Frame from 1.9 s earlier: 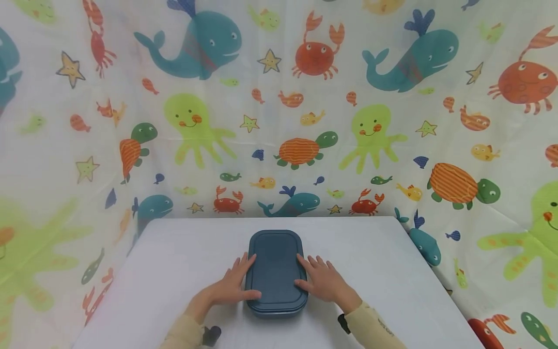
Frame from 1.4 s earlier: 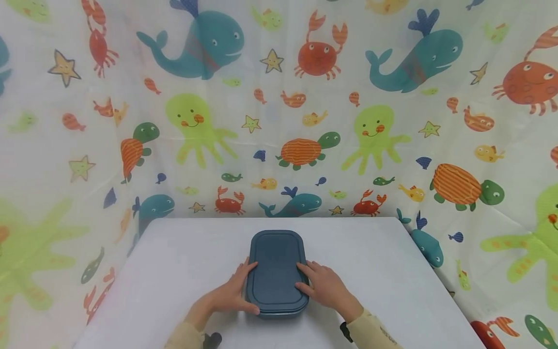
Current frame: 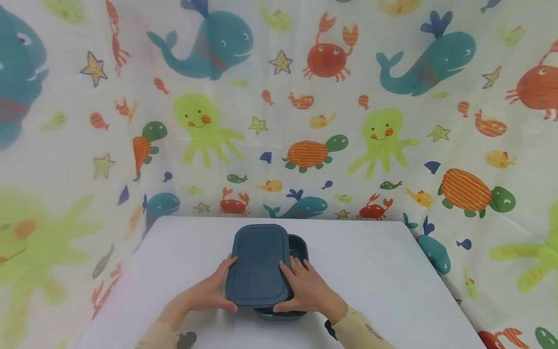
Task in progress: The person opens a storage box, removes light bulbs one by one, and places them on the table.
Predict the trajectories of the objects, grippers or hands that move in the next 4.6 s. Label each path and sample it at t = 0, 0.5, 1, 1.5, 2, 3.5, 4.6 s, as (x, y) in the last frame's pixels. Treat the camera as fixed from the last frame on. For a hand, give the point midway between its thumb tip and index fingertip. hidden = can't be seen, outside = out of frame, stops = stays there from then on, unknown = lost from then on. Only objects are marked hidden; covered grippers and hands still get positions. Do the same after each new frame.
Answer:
dark blue box lid: (259, 264) (231, 262) (218, 264) (214, 270) (208, 278) stops
left hand: (233, 281) (202, 281) (189, 284) (183, 292) (176, 303) (215, 282) (251, 285)
right hand: (272, 286) (242, 287) (231, 290) (225, 296) (218, 304) (247, 272) (275, 249)

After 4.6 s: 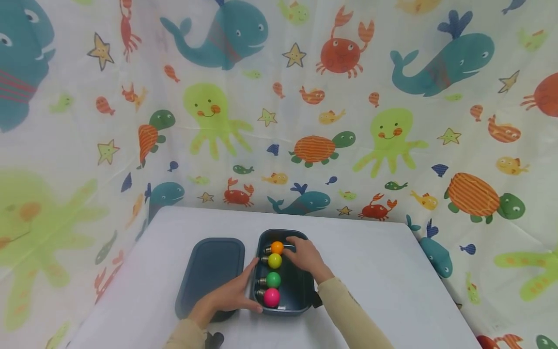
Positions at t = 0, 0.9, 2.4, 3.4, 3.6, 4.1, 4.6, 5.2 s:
orange light bulb: (276, 248) (276, 248) (287, 236) (339, 240) (342, 245) stops
right hand: (280, 246) (275, 246) (285, 235) (339, 241) (344, 245) (346, 248) (347, 247) (343, 235)

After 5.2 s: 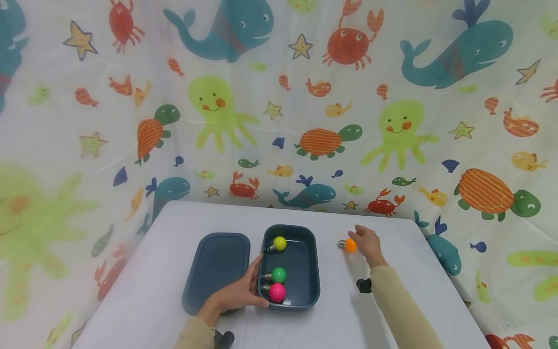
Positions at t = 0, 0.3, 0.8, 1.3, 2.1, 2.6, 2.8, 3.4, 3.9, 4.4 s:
yellow light bulb: (278, 244) (278, 244) (278, 244) (278, 244) (278, 244) (277, 244) (277, 244) (276, 242) (284, 237) (300, 228)
right hand: (349, 231) (330, 222) (302, 225) (290, 231) (283, 237) (278, 239) (277, 240) (274, 241) (283, 234) (301, 226)

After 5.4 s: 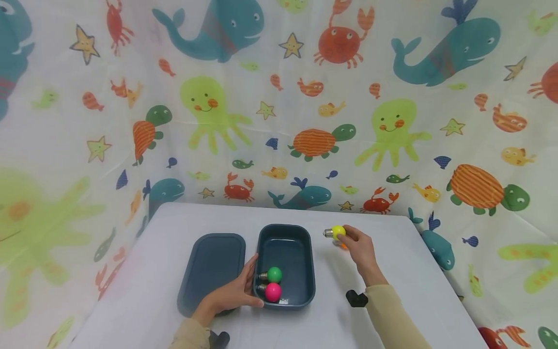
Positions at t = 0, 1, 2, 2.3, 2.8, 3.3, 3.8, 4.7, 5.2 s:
yellow light bulb: (337, 233) (348, 255) stops
right hand: (337, 231) (351, 255) (351, 252) (352, 245) (332, 232) (307, 230) (285, 238) (269, 250) (265, 260)

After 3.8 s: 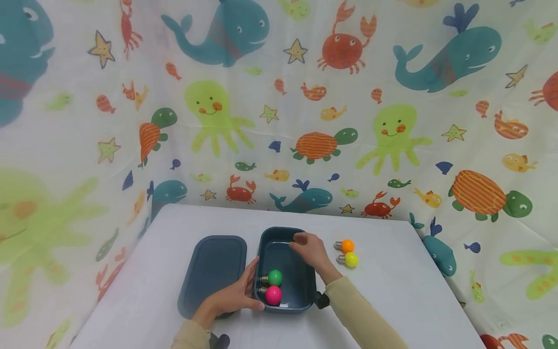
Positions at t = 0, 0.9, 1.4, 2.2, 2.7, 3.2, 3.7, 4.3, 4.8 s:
green light bulb: (274, 277) (274, 277) (274, 277) (276, 284) (276, 282) (279, 268) (288, 253) (309, 248) (325, 250)
right hand: (287, 242) (271, 253) (267, 264) (268, 277) (271, 283) (274, 265) (285, 250) (308, 245) (323, 249)

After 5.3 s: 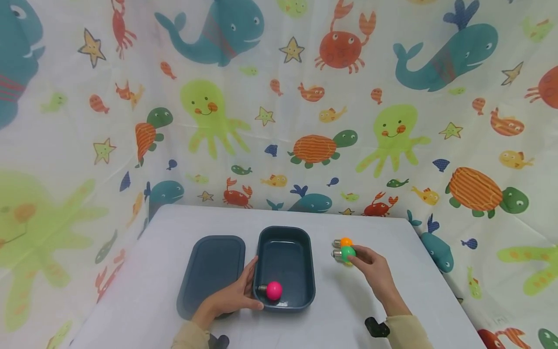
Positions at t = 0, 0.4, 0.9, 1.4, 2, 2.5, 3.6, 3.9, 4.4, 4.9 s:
green light bulb: (345, 254) (351, 265) (353, 270) (352, 271) stops
right hand: (346, 252) (351, 264) (352, 271) (352, 271) (354, 268) (348, 251) (302, 240) (291, 244) (275, 254) (268, 263)

